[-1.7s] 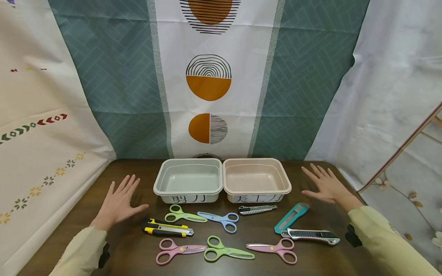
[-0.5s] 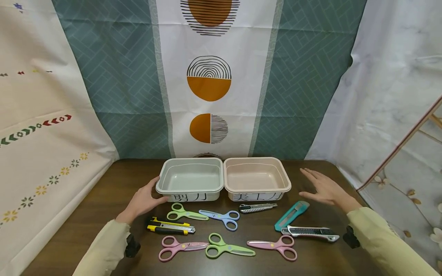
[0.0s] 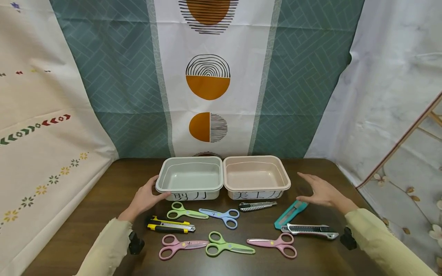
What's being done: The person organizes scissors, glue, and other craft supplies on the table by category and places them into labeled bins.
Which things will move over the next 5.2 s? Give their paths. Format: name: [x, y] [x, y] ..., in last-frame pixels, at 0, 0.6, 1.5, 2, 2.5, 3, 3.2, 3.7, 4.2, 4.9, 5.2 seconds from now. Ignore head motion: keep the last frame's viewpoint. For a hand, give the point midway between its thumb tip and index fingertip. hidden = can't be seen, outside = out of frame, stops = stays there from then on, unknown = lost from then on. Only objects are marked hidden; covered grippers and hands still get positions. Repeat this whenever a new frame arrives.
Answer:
teal utility knife: [291, 215] [291, 215] [291, 213] [288, 212] [286, 211] [282, 207] [281, 206] [279, 197] [270, 183] [266, 175] [265, 176]
right hand: [296, 186] [295, 198] [296, 207] [298, 210] [297, 212] [295, 209] [294, 208] [292, 199] [284, 185] [279, 176] [278, 177]

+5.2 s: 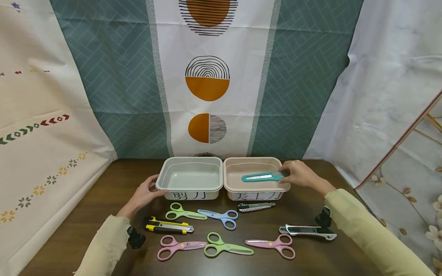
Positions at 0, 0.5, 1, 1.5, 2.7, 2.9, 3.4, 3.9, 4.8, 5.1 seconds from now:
teal utility knife: [264, 177] [262, 176] [260, 174] [256, 176] [251, 182] stops
right hand: [277, 178] [274, 177] [271, 174] [266, 175] [261, 181] [259, 179] [260, 172] [262, 177] [278, 198] [294, 212]

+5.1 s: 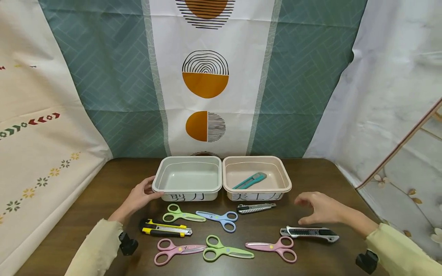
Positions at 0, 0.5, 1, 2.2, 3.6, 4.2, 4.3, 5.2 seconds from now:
large silver and black utility knife: [309, 233] [309, 233] [309, 233] [300, 223] [273, 188] [265, 176] [264, 174] [258, 175]
right hand: [296, 215] [312, 230] [317, 238] [309, 225] [282, 189] [274, 177] [274, 175] [266, 175]

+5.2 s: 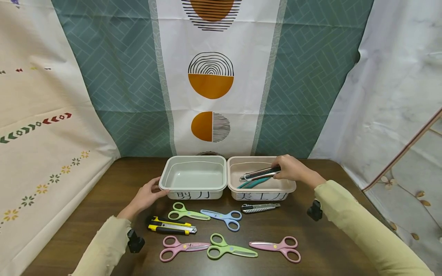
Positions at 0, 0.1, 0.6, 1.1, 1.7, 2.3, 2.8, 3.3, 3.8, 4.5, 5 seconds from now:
large silver and black utility knife: [262, 174] [262, 174] [258, 176] [255, 178] [253, 178] [253, 179] [261, 186] stops
right hand: [270, 175] [270, 175] [266, 175] [262, 176] [261, 177] [261, 178] [259, 173] [256, 174] [251, 192] [257, 211] [263, 211]

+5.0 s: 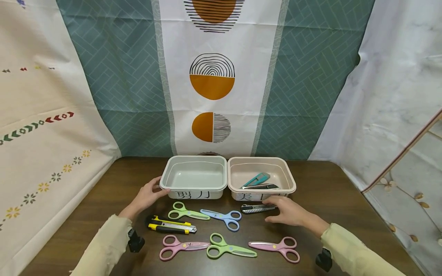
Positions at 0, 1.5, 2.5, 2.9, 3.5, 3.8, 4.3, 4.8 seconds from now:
small black and silver utility knife: [260, 208] [259, 213] [257, 190] [260, 176] [259, 176] [260, 176] [257, 177] [255, 181]
right hand: [262, 212] [266, 217] [265, 190] [268, 175] [266, 175] [266, 175] [262, 175] [260, 178]

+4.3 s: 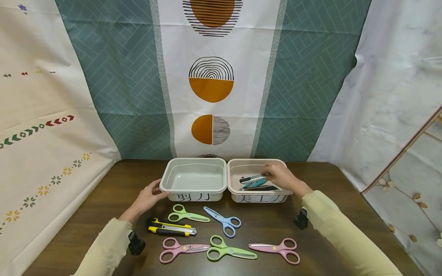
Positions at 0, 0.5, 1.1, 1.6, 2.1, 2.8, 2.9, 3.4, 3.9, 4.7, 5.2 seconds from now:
right hand: [261, 176] [260, 179] [257, 179] [251, 176] [230, 185] [197, 212] [194, 215] [184, 223] [179, 233] [184, 233] [191, 232]

